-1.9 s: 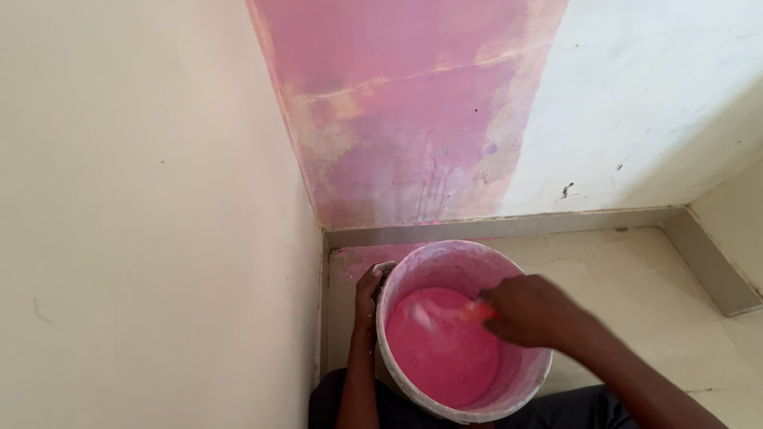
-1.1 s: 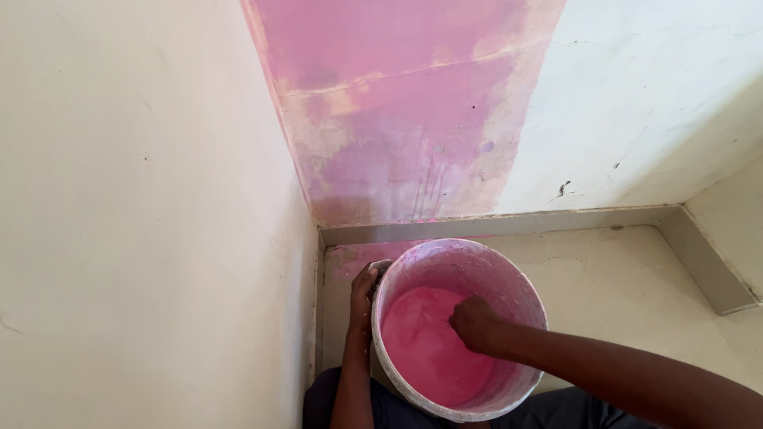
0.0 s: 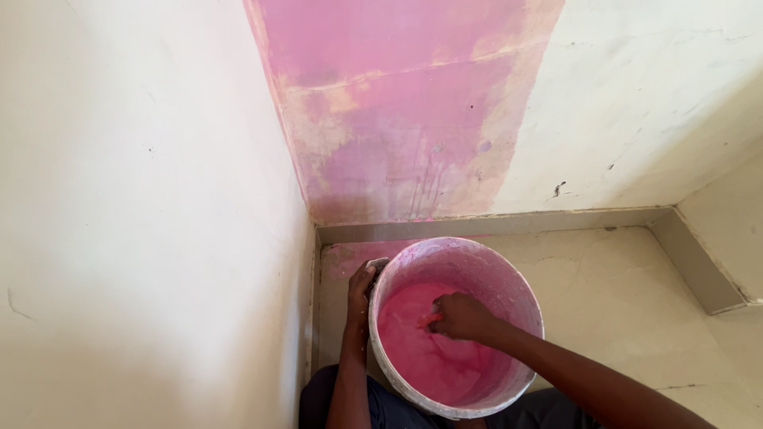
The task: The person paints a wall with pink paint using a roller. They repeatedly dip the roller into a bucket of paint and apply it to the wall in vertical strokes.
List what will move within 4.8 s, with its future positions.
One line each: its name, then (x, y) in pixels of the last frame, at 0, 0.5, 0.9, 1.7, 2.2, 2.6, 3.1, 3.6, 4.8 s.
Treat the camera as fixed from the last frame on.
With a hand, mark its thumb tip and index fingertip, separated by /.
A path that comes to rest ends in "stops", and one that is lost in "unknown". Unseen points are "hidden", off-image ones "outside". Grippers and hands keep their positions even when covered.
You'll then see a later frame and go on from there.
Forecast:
small paint roller with red handle: (432, 319) (480, 312) (504, 312) (493, 311) (507, 302) (473, 282) (469, 287) (418, 237) (333, 170)
right hand: (430, 332)/(438, 318) (510, 335)/(516, 306) (534, 338)/(542, 318) (525, 334)/(530, 316) (536, 328)/(542, 306) (485, 300)/(489, 276) (493, 301)/(502, 280) (442, 276)/(423, 284) (327, 203)/(341, 202)

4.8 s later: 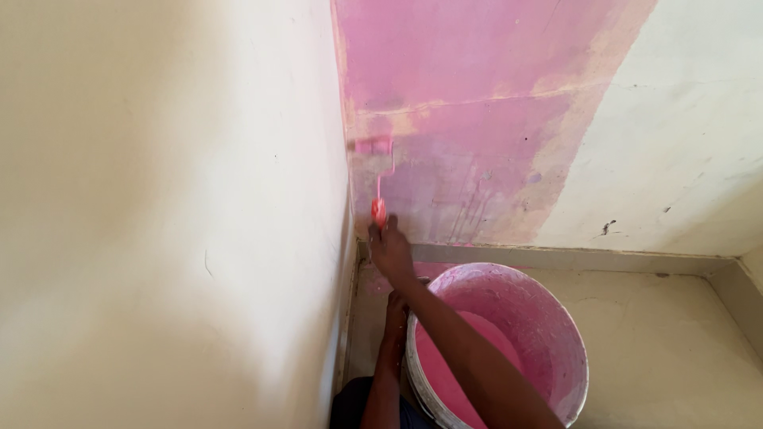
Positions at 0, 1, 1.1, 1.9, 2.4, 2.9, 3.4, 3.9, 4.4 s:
small paint roller with red handle: (379, 188) (382, 204) (382, 196) (386, 216) (414, 109) (399, 199) (373, 12) (398, 133) (415, 212)
right hand: (370, 220)/(383, 220) (371, 233)/(379, 238) (372, 226)/(381, 229) (376, 244)/(381, 250) (401, 151)/(407, 160) (390, 226)/(398, 231) (363, 53)/(376, 50) outside (425, 231)/(444, 224)

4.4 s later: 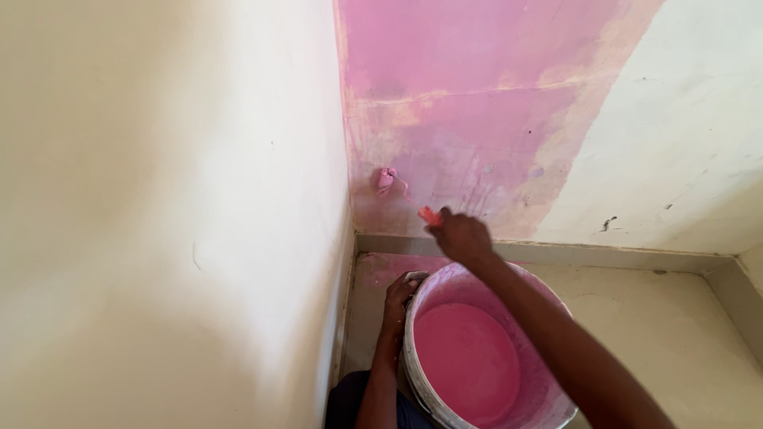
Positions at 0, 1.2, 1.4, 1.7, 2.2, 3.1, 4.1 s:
small paint roller with red handle: (414, 205) (461, 175) (388, 154) (452, 157) (450, 148) (538, 139) (572, 169)
left hand: (412, 282)/(426, 275) (407, 286)/(420, 277) (407, 286)/(420, 279) (407, 286)/(420, 279) (408, 286)/(421, 278) (407, 285)/(419, 277) (397, 285)/(413, 279)
right hand: (424, 224)/(443, 218) (474, 201)/(495, 194) (408, 182)/(427, 174) (469, 185)/(490, 177) (465, 175)/(485, 168) (557, 168)/(582, 160) (582, 197)/(605, 198)

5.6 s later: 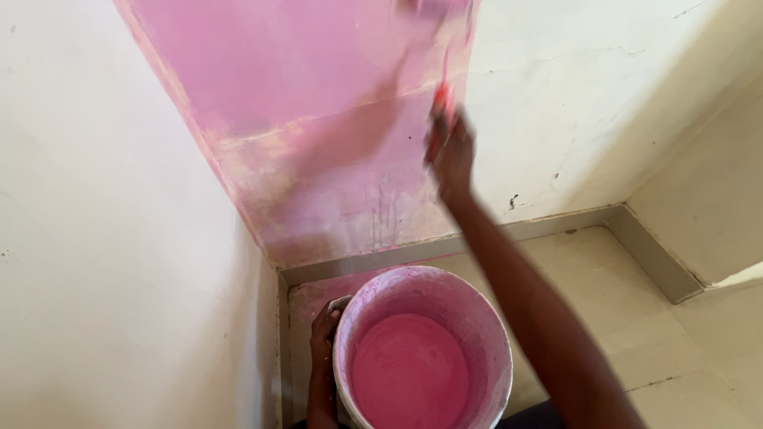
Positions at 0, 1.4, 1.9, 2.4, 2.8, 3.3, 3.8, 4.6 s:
small paint roller with red handle: (445, 72) hidden (456, 146) (457, 164) (457, 178) (458, 194) (457, 242) (404, 155)
left hand: (334, 312)/(349, 298) (335, 310)/(350, 297) (336, 306)/(351, 295) (338, 305)/(353, 293) (338, 307)/(353, 294) (338, 309)/(353, 297) (328, 315)/(342, 301) (313, 313)/(325, 299)

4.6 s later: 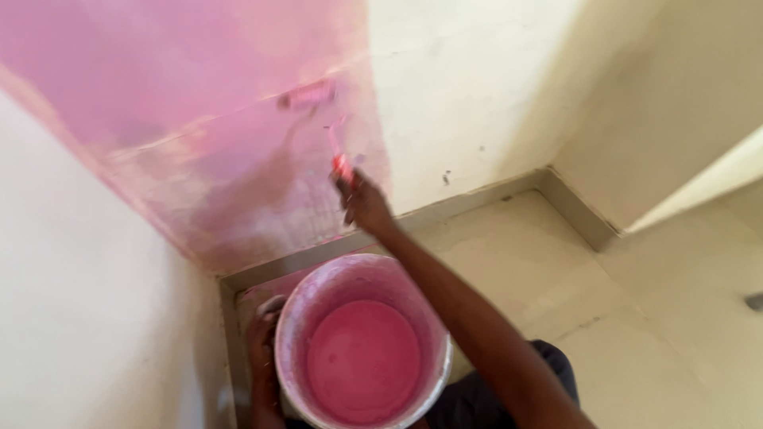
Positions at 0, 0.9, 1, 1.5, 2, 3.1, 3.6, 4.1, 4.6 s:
small paint roller with red handle: (335, 143) (270, 60) (243, 20) (181, 121) (84, 106) (67, 95) (314, 76) (127, 152) (248, 129)
left hand: (265, 315)/(277, 299) (291, 100)/(294, 114) (260, 53)/(262, 70) (181, 161)/(164, 178) (57, 148)/(12, 154) (47, 145)/(2, 149) (285, 119)/(270, 104) (122, 191)/(92, 197) (220, 164)/(206, 159)
right hand: (346, 178)/(339, 168) (351, 197)/(358, 176) (405, 233)/(421, 199) (438, 337)/(436, 311) (438, 334)/(434, 308) stops

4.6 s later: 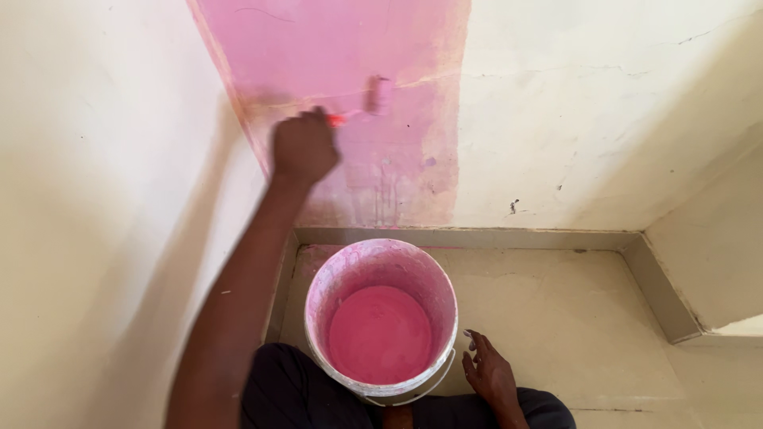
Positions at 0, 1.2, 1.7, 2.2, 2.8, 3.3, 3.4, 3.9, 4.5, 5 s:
small paint roller with red handle: (352, 114) (306, 135) (401, 136) (280, 150) (264, 150) (259, 150) (250, 150) (368, 145) (254, 150) (333, 142)
left hand: (322, 136)/(314, 130) (285, 163)/(272, 155) (370, 162)/(366, 154) (266, 176)/(249, 176) (260, 179)/(253, 181) (254, 174)/(244, 179) (244, 174)/(236, 181) (359, 169)/(350, 171) (258, 173)/(241, 180) (328, 165)/(316, 169)

